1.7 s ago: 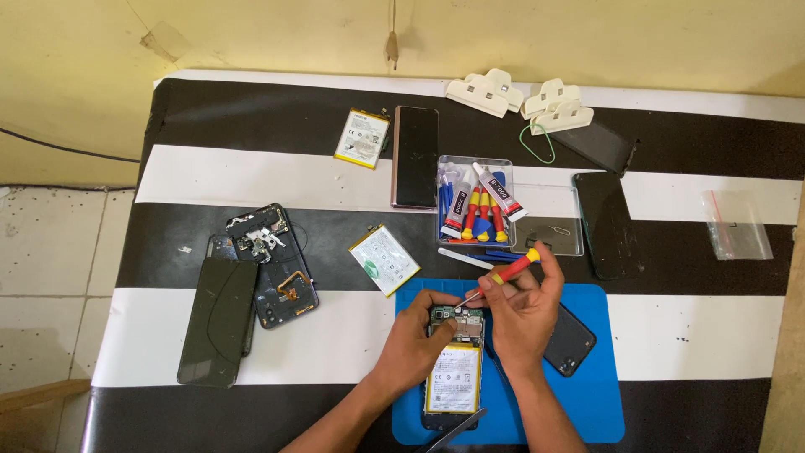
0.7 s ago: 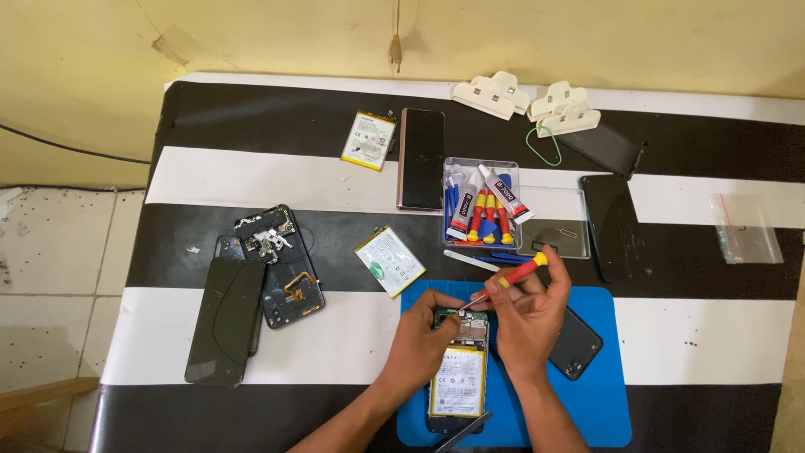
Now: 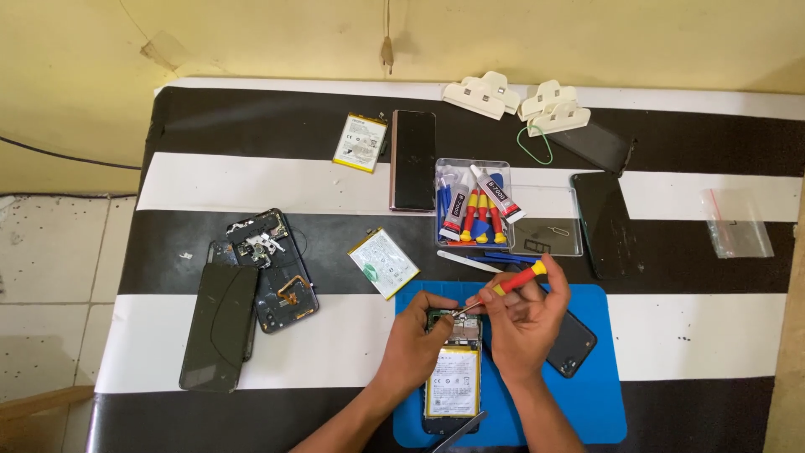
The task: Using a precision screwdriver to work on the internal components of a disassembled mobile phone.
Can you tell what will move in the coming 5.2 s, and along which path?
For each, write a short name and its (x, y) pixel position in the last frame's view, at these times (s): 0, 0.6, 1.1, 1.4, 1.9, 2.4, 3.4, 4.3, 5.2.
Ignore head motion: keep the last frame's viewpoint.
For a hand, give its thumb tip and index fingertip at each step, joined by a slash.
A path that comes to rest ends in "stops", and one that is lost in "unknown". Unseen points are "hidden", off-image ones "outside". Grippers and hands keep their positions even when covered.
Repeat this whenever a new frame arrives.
red and yellow precision screwdriver: (512, 283) (510, 283) (510, 283) (508, 282) (510, 284) (510, 283) (498, 298) (473, 308) (476, 304)
left hand: (453, 317)/(454, 311) (453, 317)/(454, 311) (452, 318)/(453, 312) (454, 317)/(454, 313) (453, 318)/(454, 312) (453, 319)/(454, 312) (451, 318)/(452, 311) (457, 322)/(443, 286) (457, 322)/(443, 287)
right hand: (485, 293)/(540, 256) (482, 293)/(539, 256) (483, 292)/(539, 256) (481, 292)/(538, 255) (482, 292)/(540, 258) (481, 291)/(539, 256) (473, 307)/(525, 285) (468, 312)/(481, 297) (472, 311)/(464, 280)

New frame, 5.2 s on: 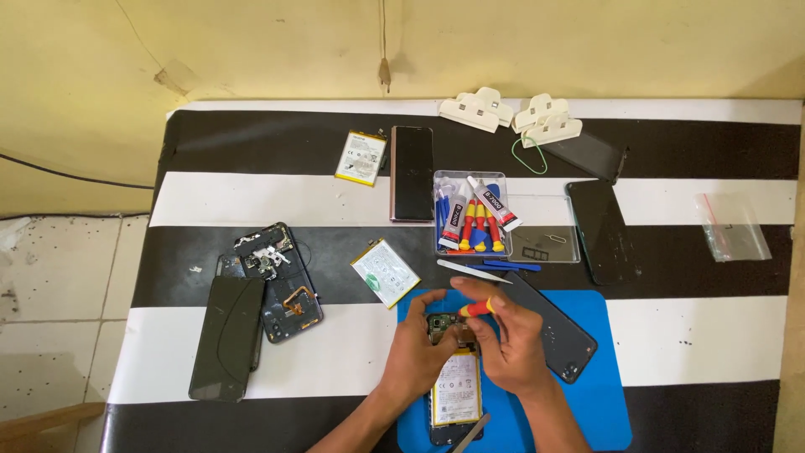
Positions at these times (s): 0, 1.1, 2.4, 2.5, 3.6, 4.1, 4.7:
right hand: (471, 316)/(462, 286) (447, 329)/(463, 315) (475, 313)/(466, 304) (473, 310)/(466, 309) (467, 306)/(465, 317) (469, 312)/(502, 297) (465, 320)/(507, 305)

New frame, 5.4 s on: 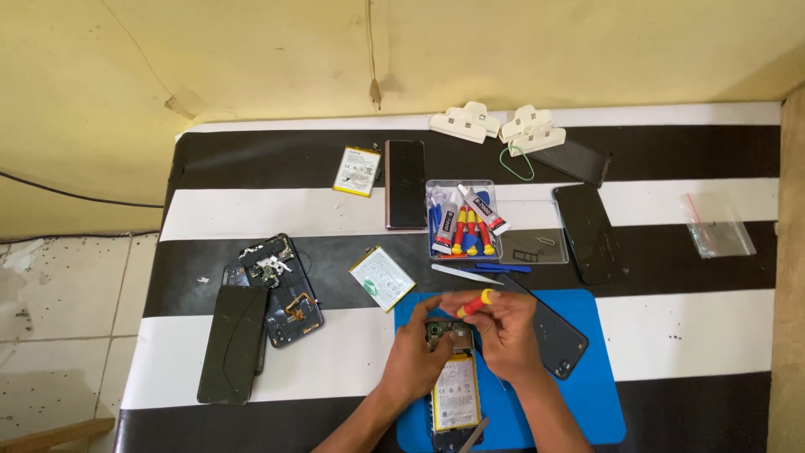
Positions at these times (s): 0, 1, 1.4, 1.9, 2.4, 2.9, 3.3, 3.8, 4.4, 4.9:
red and yellow precision screwdriver: (470, 307) (473, 311) (473, 316) (572, 307) (609, 329) (605, 325) (609, 328) (614, 329) (609, 313) (513, 298)
left hand: (453, 335)/(442, 299) (452, 337)/(441, 293) (451, 338)/(442, 293) (456, 336)/(441, 294) (459, 349)/(447, 321) (457, 350)/(452, 317) (457, 354)/(462, 324) stops
right hand: (468, 312)/(488, 299) (464, 315)/(491, 300) (465, 320)/(492, 313) (544, 311)/(615, 299) (587, 331)/(647, 315) (583, 328)/(638, 308) (587, 327)/(644, 312) (592, 328)/(649, 314) (586, 313)/(648, 295) (496, 309)/(543, 272)

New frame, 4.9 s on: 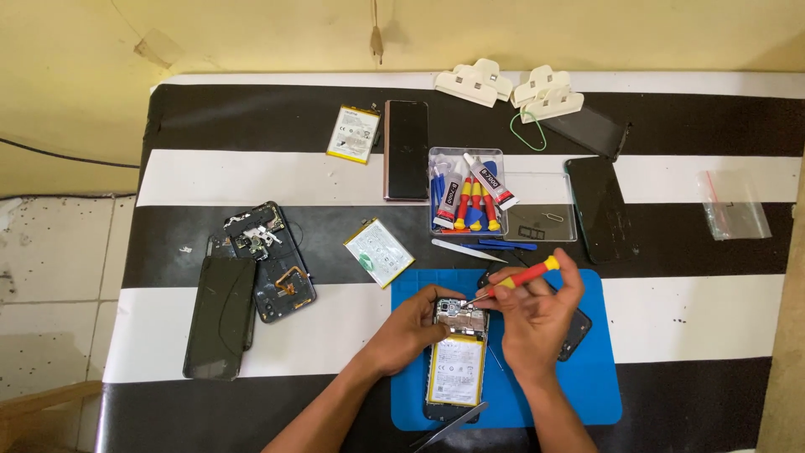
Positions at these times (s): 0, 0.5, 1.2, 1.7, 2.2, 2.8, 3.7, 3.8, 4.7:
red and yellow precision screwdriver: (519, 278) (495, 285) (497, 285) (509, 286) (511, 287) (505, 285) (515, 287) (528, 288) (530, 295)
right hand: (500, 289)/(553, 252) (473, 299)/(524, 263) (476, 296)/(526, 262) (487, 297)/(541, 263) (486, 295)/(546, 267) (481, 295)/(537, 265) (490, 294)/(551, 265) (504, 295)/(562, 267) (504, 304)/(563, 277)

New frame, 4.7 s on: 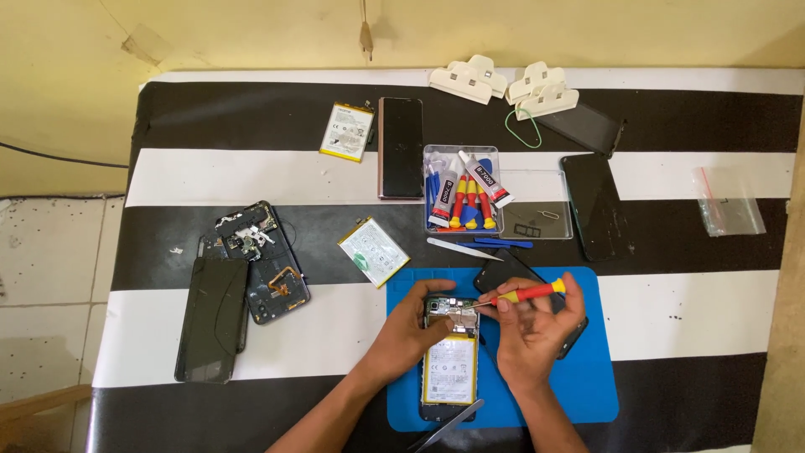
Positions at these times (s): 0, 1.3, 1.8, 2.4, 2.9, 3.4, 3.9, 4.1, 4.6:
left hand: (456, 322)/(454, 289) (456, 323)/(457, 295) (457, 324)/(457, 294) (453, 316)/(456, 294) (463, 304)/(462, 287) (454, 307)/(455, 288) stops
right hand: (500, 303)/(559, 275) (500, 300)/(552, 271) (498, 296)/(550, 265) (494, 296)/(542, 262) (495, 299)/(544, 264) (515, 296)/(565, 262) (499, 303)/(553, 271) (495, 302)/(549, 272) (490, 302)/(545, 272)

